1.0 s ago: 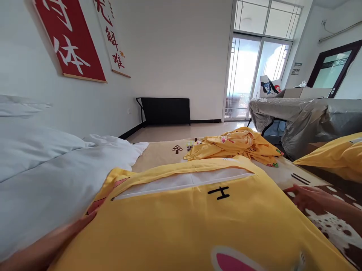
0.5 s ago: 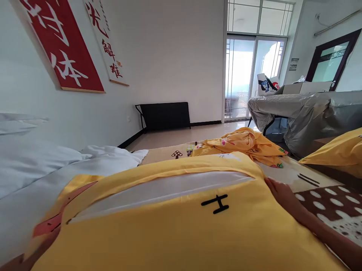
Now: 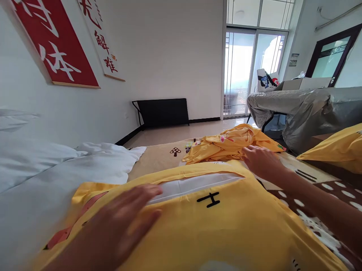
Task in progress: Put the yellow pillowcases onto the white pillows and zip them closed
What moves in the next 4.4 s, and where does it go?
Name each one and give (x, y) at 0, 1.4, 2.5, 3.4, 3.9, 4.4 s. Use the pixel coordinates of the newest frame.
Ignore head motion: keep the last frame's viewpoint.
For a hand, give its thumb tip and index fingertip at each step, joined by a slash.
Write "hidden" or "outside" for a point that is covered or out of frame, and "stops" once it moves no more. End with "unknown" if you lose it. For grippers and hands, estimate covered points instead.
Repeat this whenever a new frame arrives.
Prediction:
white pillow in yellow pillowcase: (181, 222) (182, 203) (186, 202) (190, 197) (188, 202) (188, 201)
left hand: (176, 212)/(182, 191) (252, 208)/(249, 196) (244, 184)/(244, 186) (246, 179)/(248, 176) (242, 181)/(247, 173) (248, 183)/(248, 180)
right hand: (244, 157)/(244, 157) (242, 170)/(238, 173) (240, 167)/(233, 164) (246, 168)/(237, 162) (247, 171)/(235, 161) (244, 169)/(237, 164)

